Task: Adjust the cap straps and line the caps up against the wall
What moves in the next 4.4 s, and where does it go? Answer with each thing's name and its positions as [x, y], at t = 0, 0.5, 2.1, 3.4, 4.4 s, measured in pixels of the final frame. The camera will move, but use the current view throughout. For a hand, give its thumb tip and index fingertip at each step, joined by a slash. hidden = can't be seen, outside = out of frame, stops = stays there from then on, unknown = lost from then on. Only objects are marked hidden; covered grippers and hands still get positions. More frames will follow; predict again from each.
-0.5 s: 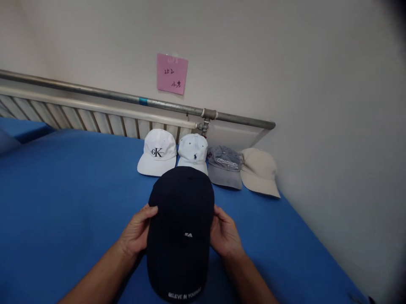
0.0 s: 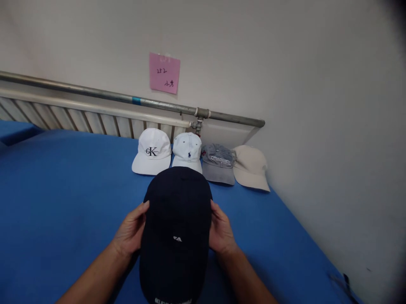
dark navy baseball cap: [176, 232] [177, 233] [173, 230] [210, 207] [113, 144]
left hand: [154, 204]/[154, 200] [153, 205]/[158, 200] [152, 197]/[154, 189] [180, 233]/[179, 225] [96, 175]/[89, 168]
right hand: [206, 199]/[198, 200] [218, 194]/[199, 196] [205, 196]/[197, 191] unknown

